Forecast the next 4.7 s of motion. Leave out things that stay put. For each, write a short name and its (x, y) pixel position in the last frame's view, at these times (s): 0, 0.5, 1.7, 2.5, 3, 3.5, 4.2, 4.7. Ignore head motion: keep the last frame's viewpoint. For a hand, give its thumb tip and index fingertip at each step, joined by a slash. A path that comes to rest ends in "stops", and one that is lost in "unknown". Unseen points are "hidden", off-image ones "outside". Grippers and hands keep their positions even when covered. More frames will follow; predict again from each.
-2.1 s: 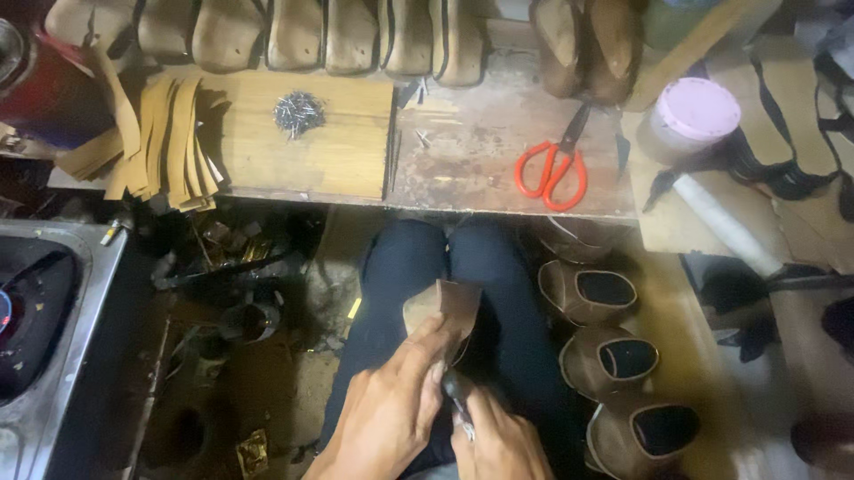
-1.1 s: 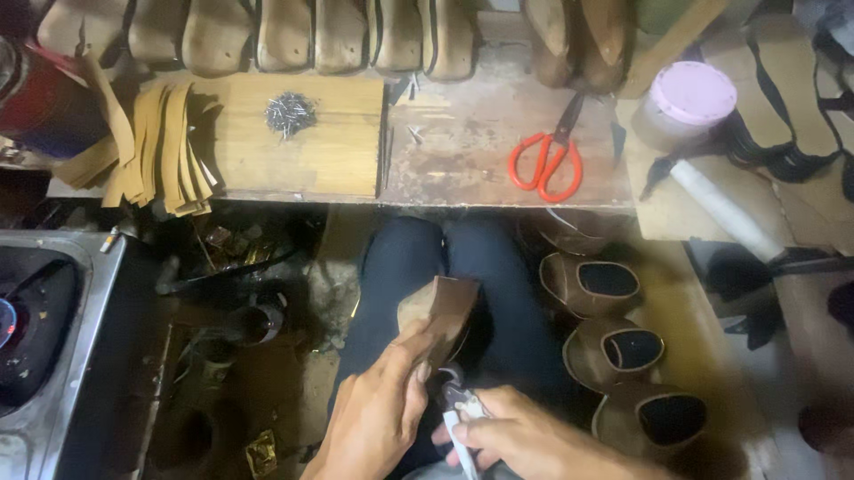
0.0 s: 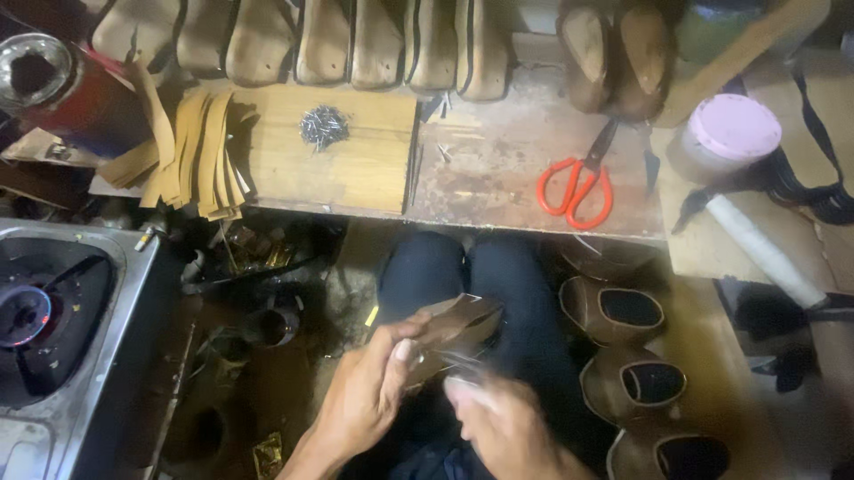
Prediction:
brown leather shoe on a wooden last: (440, 340) (427, 338) (479, 351) (479, 350) (481, 345) (480, 353) stops
metal pincers with white-wrapped handles: (470, 383) (450, 417) hidden hidden hidden hidden hidden hidden
hammer with white-wrapped handle: (751, 240) (751, 240) (550, 341) (547, 353) (556, 327) (618, 295) (555, 323) (665, 357)
left hand: (405, 346)/(414, 326) (387, 325)/(403, 311) (499, 266)/(499, 258) (490, 265)/(501, 261) (472, 243)/(502, 257) (472, 246)/(505, 255) (472, 243)/(503, 248) (469, 243)/(501, 245)
right hand: (459, 397)/(445, 387) (454, 430)/(474, 427) (547, 354)/(554, 325) (544, 373)/(551, 341) (549, 347)/(562, 323) (583, 306)/(583, 269) (548, 344)/(550, 324) (586, 359)/(566, 329)

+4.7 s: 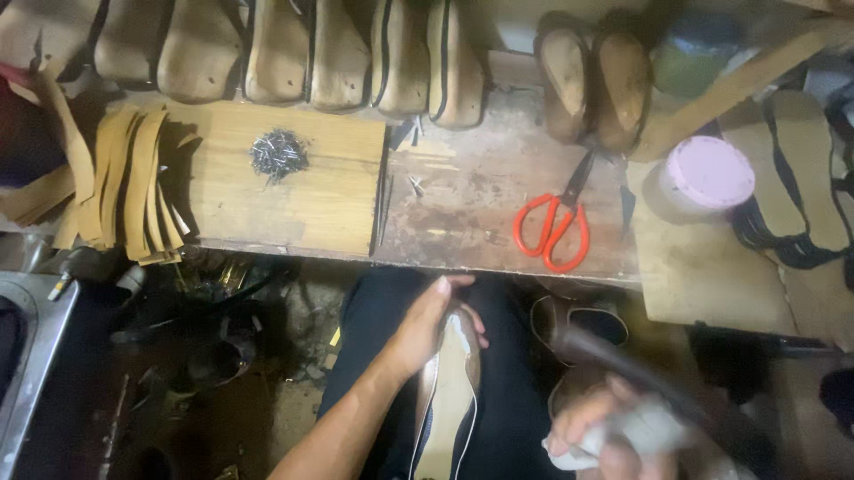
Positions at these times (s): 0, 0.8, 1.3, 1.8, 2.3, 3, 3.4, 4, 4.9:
brown leather shoe on a wooden last: (448, 397) (448, 394) (444, 409) (420, 432) (396, 433) (392, 433) (400, 427) (484, 415) outside
hammer with white-wrapped handle: (640, 427) (633, 455) (649, 407) (525, 428) outside (576, 392) (702, 299) (716, 329) (716, 329)
left hand: (441, 282)/(473, 281) (441, 279)/(473, 278) (423, 308)/(466, 345) (378, 339)/(432, 370) (330, 342)/(387, 360) (319, 341)/(378, 359) (333, 332)/(393, 351) (375, 292)/(431, 273) (449, 389)/(460, 348)
right hand: (563, 428)/(542, 392) outside/(657, 422) (619, 433)/(614, 375) (517, 461)/(523, 397) outside/(543, 443) (555, 413)/(558, 385) (688, 315)/(704, 270) (521, 478)/(509, 391) outside/(537, 448)

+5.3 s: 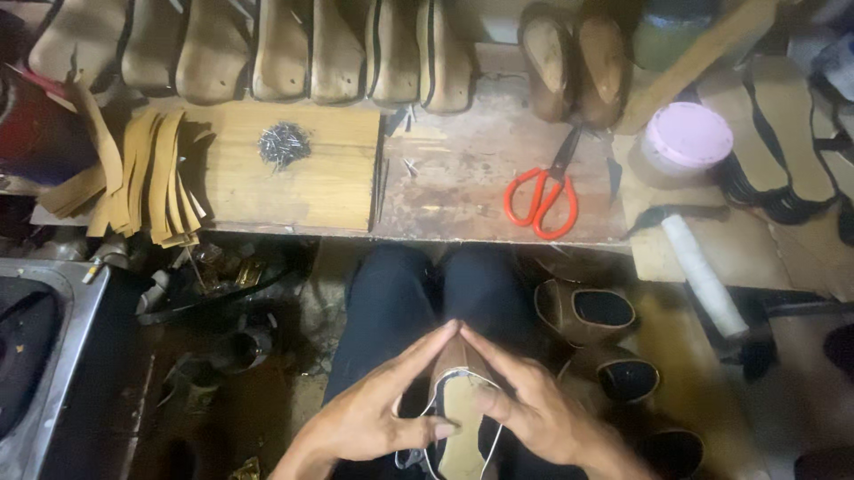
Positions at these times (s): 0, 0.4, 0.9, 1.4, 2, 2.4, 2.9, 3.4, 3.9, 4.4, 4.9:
brown leather shoe on a wooden last: (463, 413) (473, 409) (488, 414) (493, 419) (491, 419) (499, 420) (503, 421) (497, 417) (501, 417) (466, 399) (404, 370)
metal pincers with white-wrapped handles: (432, 456) (432, 456) (432, 456) (432, 456) (432, 456) (432, 456) (432, 456) (432, 456) (432, 456) (432, 456) (483, 457)
left hand: (446, 437)/(452, 321) (468, 410)/(471, 312) (490, 401)/(501, 319) (485, 404)/(505, 325) (502, 384)/(506, 325) (516, 379)/(516, 320) (520, 372)/(520, 322) (500, 348)/(513, 326) (508, 350)/(521, 325) (472, 352)/(468, 300) (392, 315)/(376, 265)
right hand: (475, 395)/(467, 328) (509, 368)/(504, 341) (525, 390)/(508, 339) (537, 372)/(517, 348) (544, 379)/(528, 344) (554, 374)/(540, 342) (561, 376)/(546, 349) (538, 371)/(528, 350) (547, 367)/(548, 351) (538, 362)/(532, 352) (495, 476)/(490, 455)

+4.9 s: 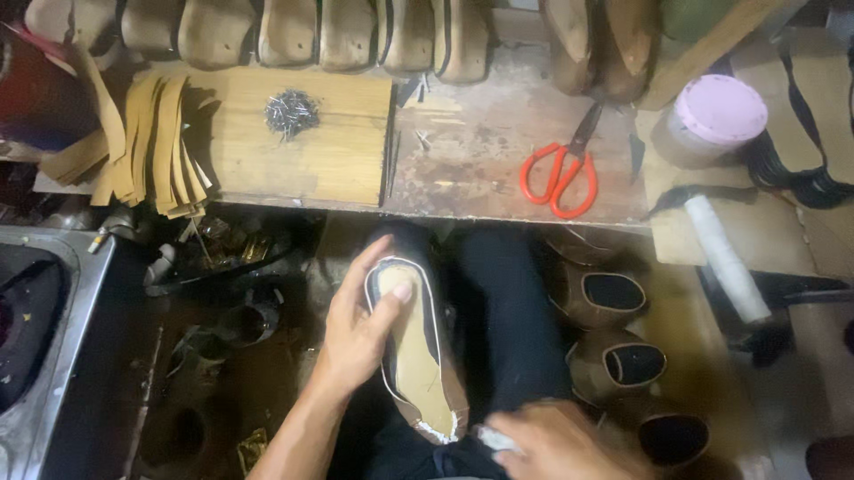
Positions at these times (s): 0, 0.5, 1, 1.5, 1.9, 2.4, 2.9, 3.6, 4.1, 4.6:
brown leather shoe on a wooden last: (416, 349) (466, 375) (444, 366) (442, 353) (431, 355) (460, 362) (490, 370) (458, 363) (467, 356) (461, 352)
metal pincers with white-wrapped handles: (494, 437) (527, 385) (486, 361) (408, 191) (382, 166) (529, 361) (573, 375) (521, 356) (530, 348) (497, 362)
left hand: (405, 294)/(388, 242) (467, 366)/(464, 279) (449, 336)/(435, 266) (451, 326)/(433, 258) (434, 332)/(416, 259) (469, 375)/(464, 286) (503, 410)/(504, 314) (471, 353)/(472, 281) (482, 360)/(483, 285) (476, 354)/(475, 282)
right hand: (504, 456)/(498, 436) (542, 410)/(505, 379) (477, 377)/(468, 352) (449, 205)/(435, 193) (412, 188)/(415, 183) (551, 390)/(526, 386) (589, 406)/(594, 417) (519, 368)/(508, 367) (536, 367)/(536, 376) (497, 370)/(488, 368)

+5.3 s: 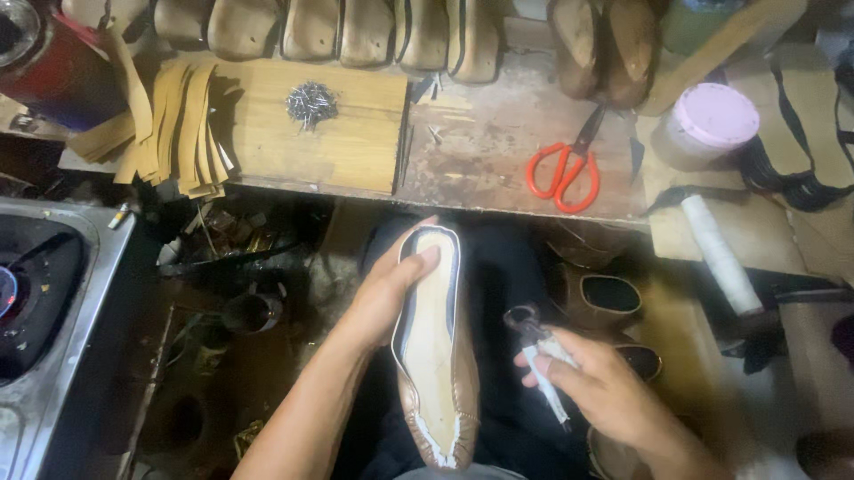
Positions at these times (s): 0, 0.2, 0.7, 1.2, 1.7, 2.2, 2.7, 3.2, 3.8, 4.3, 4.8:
brown leather shoe on a wooden last: (435, 344) (447, 352) (453, 357) (470, 364) (481, 363) (465, 375) (492, 391) (485, 380) (483, 387) (485, 419) (510, 414)
metal pincers with white-wrapped handles: (540, 352) (533, 365) (535, 354) (520, 377) (534, 390) (518, 406) (574, 412) (543, 416) (536, 446) (562, 457) (588, 467)
left hand: (431, 255)/(436, 224) (452, 282)/(458, 249) (459, 293)/(458, 267) (479, 324)/(473, 282) (488, 359)/(474, 307) (471, 333)/(480, 318) (503, 331)/(510, 349) (493, 305)/(501, 333) (495, 319)/(502, 346) (467, 352)/(498, 371) (495, 369)/(511, 358)
right hand: (539, 360)/(523, 354) (530, 373)/(518, 369) (528, 371)/(525, 368) (531, 396)/(499, 369) (532, 400)/(514, 382) (512, 431)/(488, 396) (577, 441)/(566, 454) (535, 425)/(517, 421) (528, 433)/(538, 401) (563, 461)/(566, 435) (583, 457)/(581, 436)

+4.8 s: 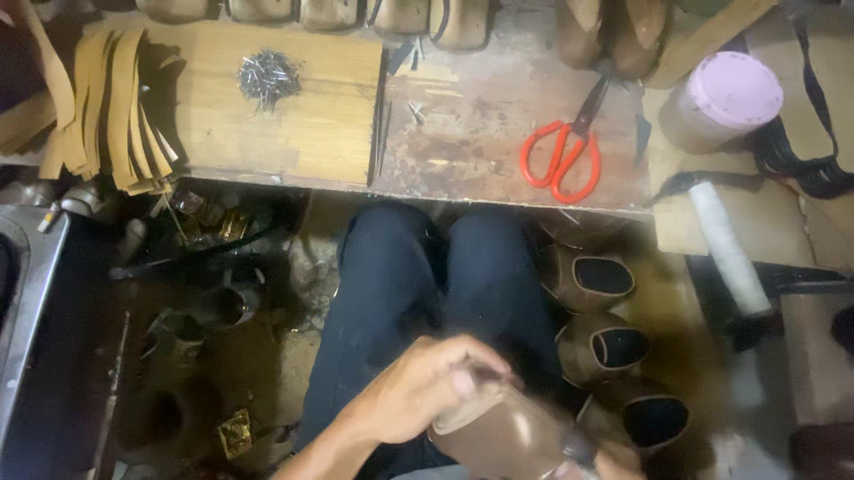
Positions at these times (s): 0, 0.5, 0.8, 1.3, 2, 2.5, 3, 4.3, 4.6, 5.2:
brown leather shoe on a wooden last: (500, 433) (511, 350) (317, 296) outside outside outside (439, 264) (448, 268) (450, 265) (459, 264)
metal pincers with white-wrapped handles: (576, 457) (584, 388) (507, 370) (486, 333) (487, 332) (505, 337) (470, 337) (452, 322) (455, 320) (465, 312)
left hand: (485, 386)/(502, 368) (470, 418)/(470, 317) (279, 397)/(298, 298) outside outside outside (395, 279)/(401, 249) (410, 309)/(425, 263) (419, 295)/(434, 255) (443, 281)/(447, 247)
right hand: (572, 448)/(571, 426) (588, 387)/(574, 379) (494, 365)/(490, 348) (467, 341)/(470, 334) (467, 335)/(475, 326) (493, 345)/(492, 338) (467, 351)/(456, 341) (455, 346)/(441, 305) (464, 338)/(454, 298) (472, 328)/(473, 301)

